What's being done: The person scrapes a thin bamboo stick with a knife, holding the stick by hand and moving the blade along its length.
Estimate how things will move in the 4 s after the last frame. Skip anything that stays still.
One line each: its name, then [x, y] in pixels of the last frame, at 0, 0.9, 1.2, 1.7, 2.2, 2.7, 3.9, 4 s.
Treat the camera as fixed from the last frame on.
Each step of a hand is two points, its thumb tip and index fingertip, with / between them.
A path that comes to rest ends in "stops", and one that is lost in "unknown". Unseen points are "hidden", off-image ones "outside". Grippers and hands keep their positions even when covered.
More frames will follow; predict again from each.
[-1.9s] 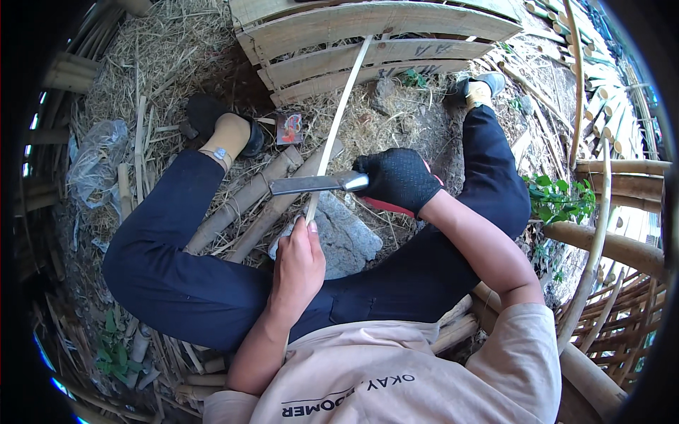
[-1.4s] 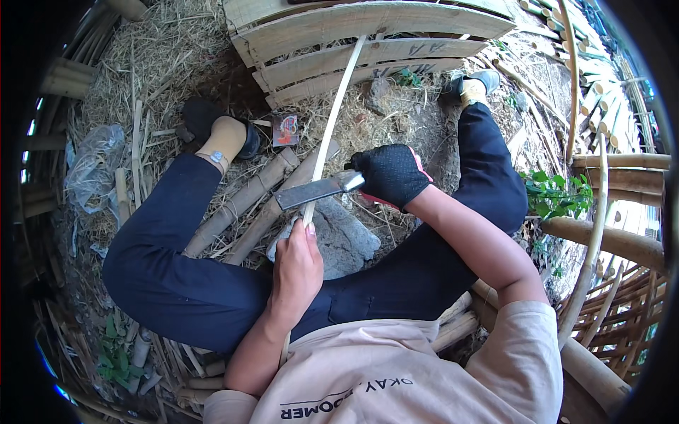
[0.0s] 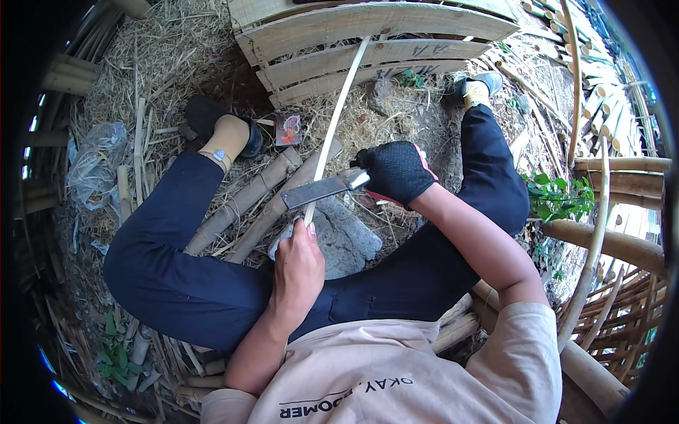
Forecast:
knife with metal handle: [332, 187] [330, 196] [330, 192] [338, 172] [334, 177] [327, 190] stops
right hand: [369, 177]/[366, 171] [365, 196]/[365, 189] [368, 185]/[364, 180] [376, 163]/[374, 157] [363, 182]/[367, 171] [366, 180]/[362, 175] stops

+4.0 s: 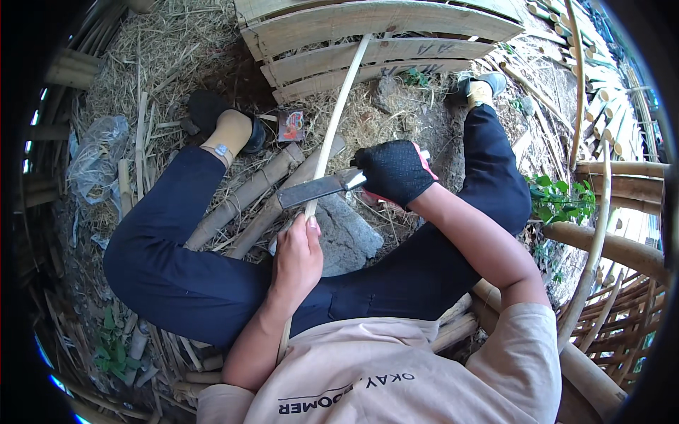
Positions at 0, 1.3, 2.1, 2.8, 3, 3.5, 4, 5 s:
knife with metal handle: [329, 185] [335, 168] [329, 179] [359, 116] [377, 104] [330, 165] [332, 148] [323, 188]
left hand: [313, 221]/[314, 230] [318, 220]/[319, 238] [320, 226]/[313, 234] [326, 227]/[313, 233] stops
right hand: [368, 175]/[365, 172] [378, 170]/[375, 166] [364, 184]/[365, 175] [386, 132]/[389, 128] [392, 124]/[400, 119] [362, 172]/[367, 165] [372, 148]/[372, 143] [361, 183]/[362, 175]

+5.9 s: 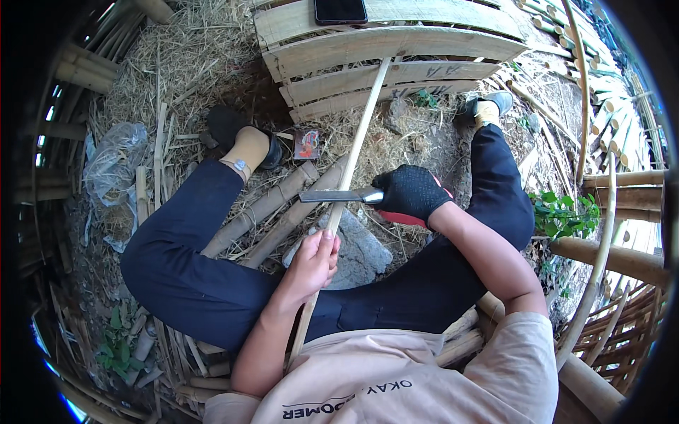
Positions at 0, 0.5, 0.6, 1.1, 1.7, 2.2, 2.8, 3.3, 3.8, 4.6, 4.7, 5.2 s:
knife with metal handle: [347, 196] [369, 153] [370, 152] [386, 140] [341, 191] [385, 129] [337, 202] [370, 145] [342, 198] [370, 152] [377, 142] [343, 192]
left hand: [328, 227]/[334, 251] [329, 233]/[330, 251] [329, 233]/[330, 250] [329, 231]/[328, 248] [342, 236]/[327, 246] [347, 239]/[331, 250] stops
right hand: [376, 204]/[380, 197] [398, 168]/[399, 165] [401, 164]/[402, 160] [397, 163]/[406, 158] [377, 196]/[378, 189] [398, 152]/[406, 146] [374, 207]/[373, 200] [399, 162]/[399, 157] [371, 205]/[377, 196] [399, 165]/[400, 161] [404, 159]/[404, 156] [370, 200]/[379, 192]

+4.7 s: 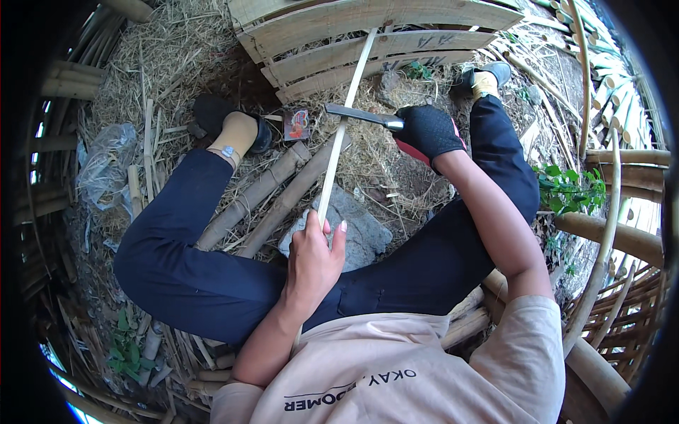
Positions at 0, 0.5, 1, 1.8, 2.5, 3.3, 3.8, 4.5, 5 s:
knife with metal handle: [369, 117] [336, 172] [334, 175] [380, 109] [343, 149] [389, 86] [352, 132] [371, 92] [341, 141]
right hand: [398, 134]/[398, 130] [364, 178]/[374, 169] [374, 177]/[374, 171] [396, 130]/[405, 125] [382, 155]/[380, 151] [410, 106]/[413, 103] [378, 141]/[383, 136] [397, 114]/[397, 110] [374, 147]/[377, 140]

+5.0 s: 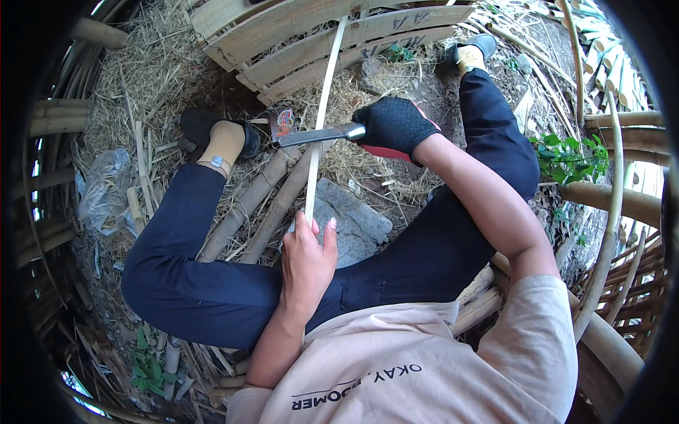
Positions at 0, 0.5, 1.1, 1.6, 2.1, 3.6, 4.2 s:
knife with metal handle: [328, 135] [366, 69] [332, 125] [359, 80] [333, 128] [366, 71] [333, 127]
right hand: [362, 136]/[364, 129] [388, 89]/[391, 83] [363, 130]/[366, 124] [379, 97]/[386, 93] [361, 132]/[364, 126] [381, 89]/[385, 85] [367, 129]/[371, 126]

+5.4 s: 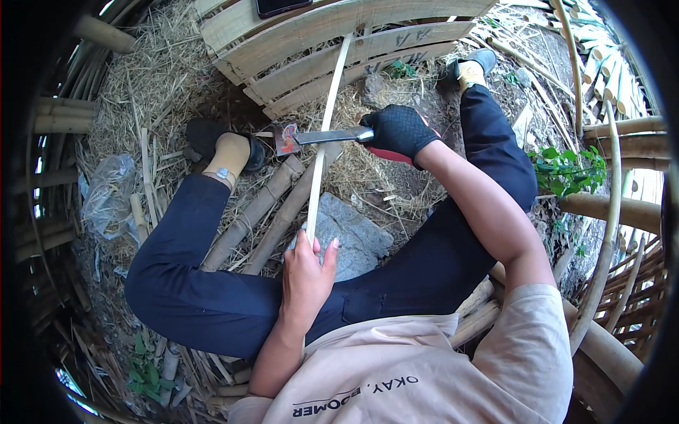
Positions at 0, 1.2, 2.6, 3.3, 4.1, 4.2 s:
knife with metal handle: [339, 136] [340, 142] [341, 128] [369, 80] [338, 134] [338, 127]
right hand: [369, 139]/[370, 134] [370, 143]/[372, 137] [367, 131]/[367, 126] [382, 99]/[392, 96] [367, 137]/[367, 131] [367, 130]/[367, 124]

